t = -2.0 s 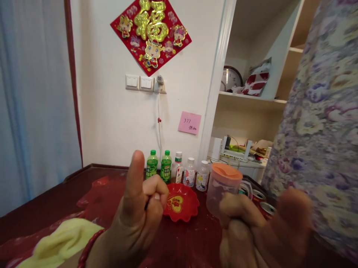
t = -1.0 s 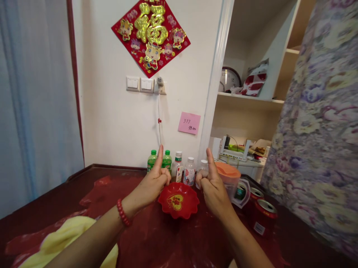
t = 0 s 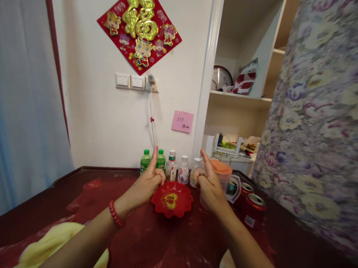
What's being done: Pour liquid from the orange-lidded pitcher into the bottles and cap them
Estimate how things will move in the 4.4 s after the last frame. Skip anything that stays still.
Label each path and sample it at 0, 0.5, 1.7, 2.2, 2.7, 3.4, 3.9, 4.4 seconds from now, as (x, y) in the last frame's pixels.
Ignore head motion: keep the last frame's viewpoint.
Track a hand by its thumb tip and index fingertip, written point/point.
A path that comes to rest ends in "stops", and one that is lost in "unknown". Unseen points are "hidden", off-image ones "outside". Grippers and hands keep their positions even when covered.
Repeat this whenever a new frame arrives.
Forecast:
clear plastic pitcher: (220, 185) (220, 185) (181, 183) (171, 185) (175, 182) (178, 183) (172, 182) (168, 184)
orange pitcher lid: (220, 167) (220, 167) (189, 160) (175, 164) (177, 163) (180, 162) (176, 163) (177, 165)
left hand: (164, 178)/(153, 150) (166, 176)/(155, 153) (153, 200)/(155, 195) (157, 189)/(157, 183) (164, 178)/(162, 172) (177, 196)/(177, 177) (162, 181)/(162, 174) (171, 187)/(164, 162)
right hand: (197, 172)/(204, 149) (235, 177)/(233, 170) (204, 173)/(203, 181) (190, 179)/(188, 180) (184, 189)/(180, 188) (186, 184)/(187, 178) (188, 184)/(187, 174) (197, 173)/(196, 166)

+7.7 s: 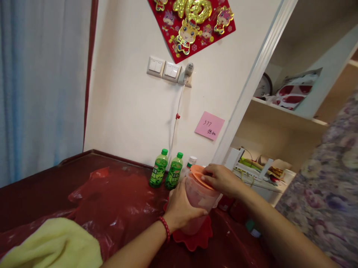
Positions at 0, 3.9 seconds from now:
orange pitcher lid: (204, 178) outside
right hand: (203, 176)/(203, 180) outside

